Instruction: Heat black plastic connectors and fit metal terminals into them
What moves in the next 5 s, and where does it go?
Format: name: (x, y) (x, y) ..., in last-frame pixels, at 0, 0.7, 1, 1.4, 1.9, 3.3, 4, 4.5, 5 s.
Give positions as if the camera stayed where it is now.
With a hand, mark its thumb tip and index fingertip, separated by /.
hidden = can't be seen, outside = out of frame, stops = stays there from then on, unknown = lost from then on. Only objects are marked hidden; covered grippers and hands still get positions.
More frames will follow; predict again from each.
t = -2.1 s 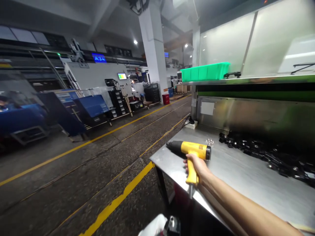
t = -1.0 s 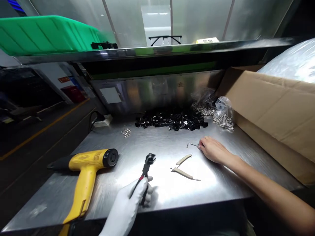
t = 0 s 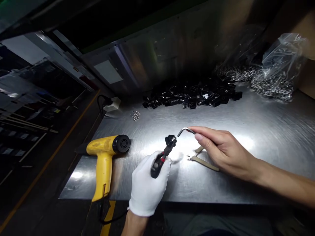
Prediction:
red and black pliers: (162, 160) (163, 162) (167, 159) (174, 153) (177, 152) (173, 152) (173, 152) (172, 152) (172, 155)
L-shaped metal hex key: (190, 130) (188, 138) (191, 135) (194, 130) (196, 129) (197, 130) (196, 132) (196, 134) (194, 138)
black plastic connector: (171, 140) (174, 143) (178, 141) (183, 136) (186, 134) (184, 137) (186, 141) (186, 143) (186, 148)
left hand: (166, 162)/(165, 154) (169, 164)/(168, 158) (172, 162)/(172, 163) (176, 156)/(178, 166) (181, 153)/(180, 165) (178, 154)/(172, 164) (176, 157)/(168, 163) (176, 157)/(167, 162) (178, 158)/(164, 159)
right hand: (197, 138)/(186, 129) (195, 145)/(190, 145) (198, 142)/(187, 132) (204, 136)/(193, 126) (204, 135)/(196, 124) (205, 136)/(195, 127) (203, 139)/(194, 133) (203, 141)/(196, 142) (202, 143)/(194, 145)

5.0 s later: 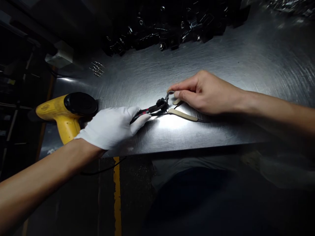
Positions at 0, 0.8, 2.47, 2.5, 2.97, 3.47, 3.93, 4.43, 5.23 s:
red and black pliers: (145, 113) (143, 113) (96, 133) (95, 132) (90, 131) (251, 178) (302, 158) (230, 130) (152, 40)
L-shaped metal hex key: (172, 92) (168, 88) (56, 70) (55, 70) (7, 51) outside outside (271, 25) (207, 17)
black plastic connector: (162, 104) (160, 103) (94, 109) (93, 108) (85, 107) (287, 173) hidden hidden hidden
left hand: (149, 114)/(137, 119) (146, 117)/(134, 123) (95, 136)/(105, 127) (94, 136)/(104, 127) (88, 134)/(101, 125) (268, 191)/(254, 196) outside (214, 135)/(220, 110) (151, 54)/(138, 42)
right hand: (177, 93)/(167, 97) (175, 94)/(165, 94) (89, 76)/(92, 71) (89, 77)/(91, 71) (77, 69)/(76, 60) (253, 34)/(250, 24) (288, 52)/(279, 46) (241, 50)/(237, 53) (190, 53)/(190, 51)

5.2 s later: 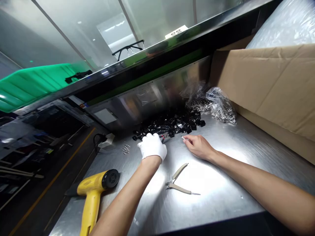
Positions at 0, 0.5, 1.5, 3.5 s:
red and black pliers: (163, 138) (166, 135) hidden outside
L-shaped metal hex key: (184, 138) (186, 138) (187, 139) (179, 172)
left hand: (162, 145)/(156, 139) (161, 141)/(158, 135) (161, 135)/(159, 135) (82, 232)/(95, 223)

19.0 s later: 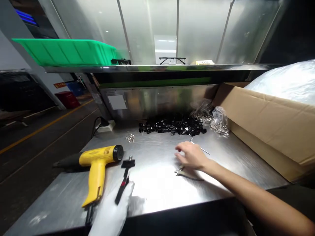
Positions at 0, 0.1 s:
red and black pliers: (123, 184) (134, 169)
black plastic connector: (128, 163) (139, 152)
left hand: (135, 184)/(130, 193) (142, 170)/(140, 179)
right hand: (173, 157)/(173, 153) (183, 169)/(181, 157)

